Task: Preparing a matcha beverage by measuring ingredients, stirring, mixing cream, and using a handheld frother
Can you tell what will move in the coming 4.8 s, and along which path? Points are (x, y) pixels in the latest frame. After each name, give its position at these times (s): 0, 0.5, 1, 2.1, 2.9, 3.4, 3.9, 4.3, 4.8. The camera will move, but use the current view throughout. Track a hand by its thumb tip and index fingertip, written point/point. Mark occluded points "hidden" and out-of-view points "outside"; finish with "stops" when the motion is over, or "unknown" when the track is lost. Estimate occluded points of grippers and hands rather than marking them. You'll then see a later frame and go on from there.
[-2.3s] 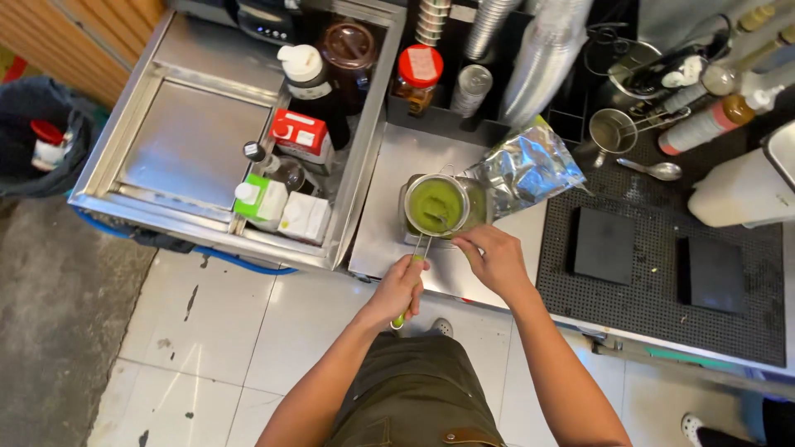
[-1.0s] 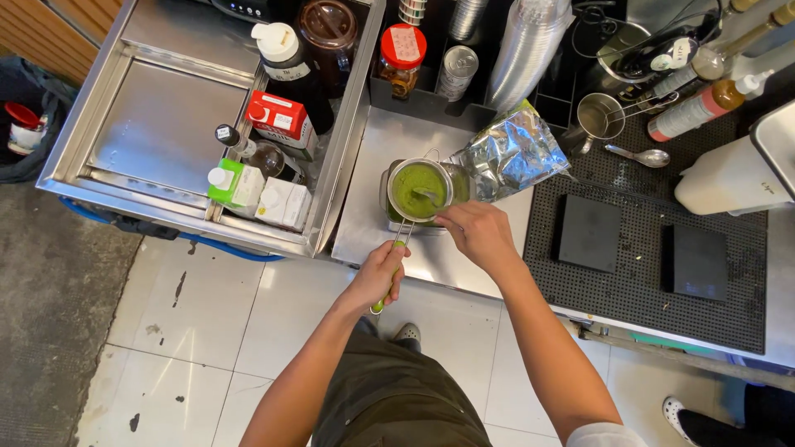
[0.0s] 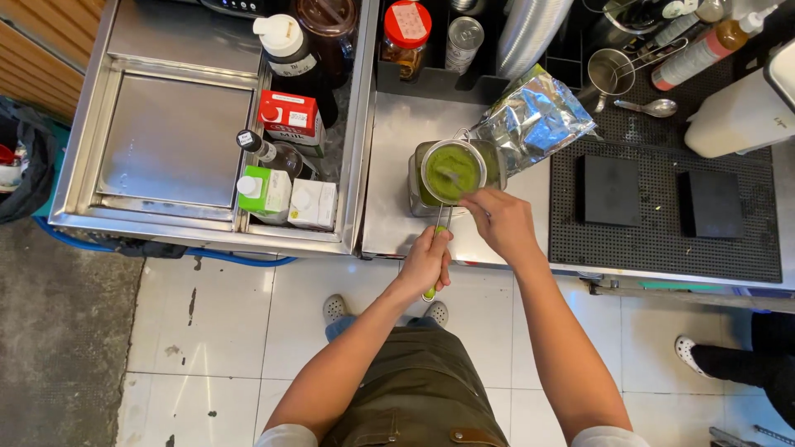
metal spoon coated with matcha: (457, 183) (467, 171) (476, 199) (462, 189) (469, 175) (465, 195) (462, 187) stops
right hand: (467, 202)/(469, 197) (470, 180)/(477, 179) (479, 203)/(480, 196) (473, 199)/(478, 197) (473, 189)/(479, 189) (474, 209)/(479, 205) (473, 203)/(478, 201) (473, 194)/(481, 193) (475, 189)/(482, 189)

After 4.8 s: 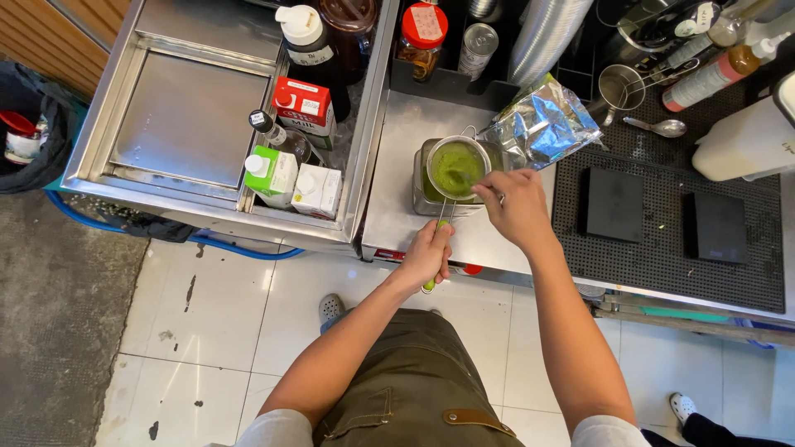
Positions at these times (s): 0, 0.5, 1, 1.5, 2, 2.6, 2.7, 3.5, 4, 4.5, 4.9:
right hand: (478, 184)/(484, 185) (488, 199)/(492, 195) (487, 201)/(488, 194) (480, 188)/(482, 186) (478, 180)/(484, 177) (483, 191)/(485, 188) (477, 190)/(480, 187) (477, 186)/(481, 187) (482, 192)/(485, 191) (476, 187)/(479, 186) (477, 183)/(479, 181)

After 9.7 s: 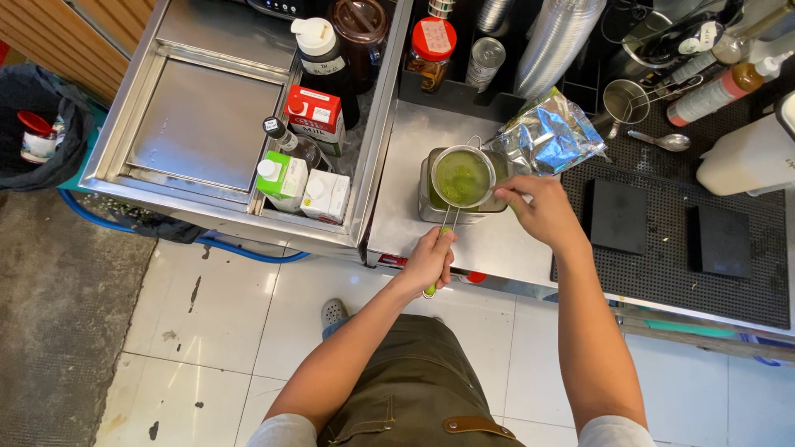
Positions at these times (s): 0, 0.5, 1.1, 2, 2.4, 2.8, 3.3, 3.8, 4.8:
metal spoon coated with matcha: (486, 187) (473, 188) (473, 197) (484, 184) (474, 198) (474, 200) (494, 182) (490, 197) (477, 203)
right hand: (495, 193)/(496, 190) (485, 202)/(489, 200) (488, 200)/(492, 197) (495, 198)/(497, 196) (485, 204)/(487, 204) (489, 205)/(492, 203) (497, 186)/(493, 181) (518, 196)/(509, 195) (482, 205)/(485, 201)

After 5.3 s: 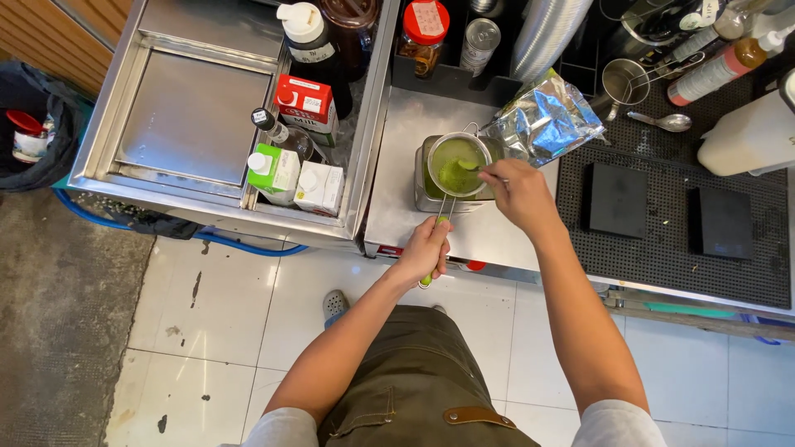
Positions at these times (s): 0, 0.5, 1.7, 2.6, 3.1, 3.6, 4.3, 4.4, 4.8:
metal sieve with green handle: (458, 168) (457, 169) (458, 168) (430, 101) (427, 94) stops
metal spoon coated with matcha: (481, 171) (479, 177) (488, 168) (458, 111) stops
clear square matcha container: (457, 175) (457, 175) (457, 175) (428, 112) (424, 103) stops
left hand: (445, 223)/(452, 232) (444, 223)/(451, 233) (442, 221)/(450, 232) (418, 152)/(414, 143) (406, 151)/(391, 139) (513, 211)/(526, 163) outside outside outside
right hand: (482, 178)/(484, 173) (492, 169)/(494, 172) (506, 166)/(504, 168) (466, 118)/(472, 112) (473, 157)/(490, 136) (525, 174)/(530, 139) outside outside outside

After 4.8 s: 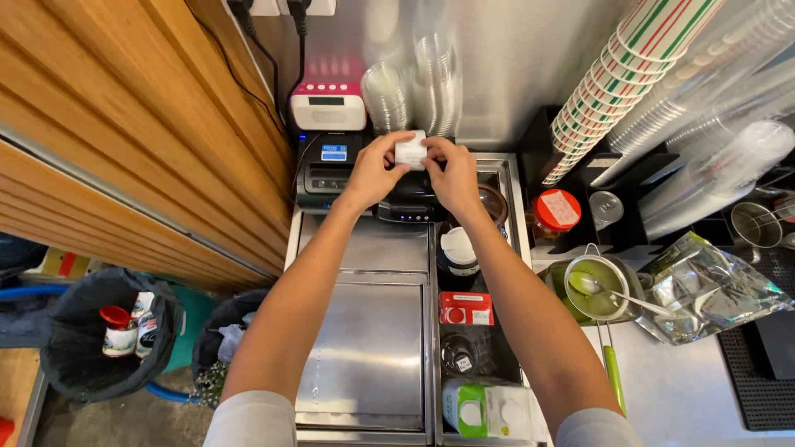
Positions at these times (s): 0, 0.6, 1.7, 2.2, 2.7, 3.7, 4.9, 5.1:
white printed order label: (411, 151) (405, 154) (404, 143) (534, 216) outside outside outside outside
left hand: (407, 170)/(411, 133) (404, 174)/(412, 142) (407, 148)/(402, 132) (527, 223)/(522, 215) (773, 371)/(765, 355) outside outside outside
right hand: (424, 161)/(424, 142) (419, 165)/(423, 158) (420, 183)/(419, 156) (558, 245)/(587, 208) outside outside outside outside

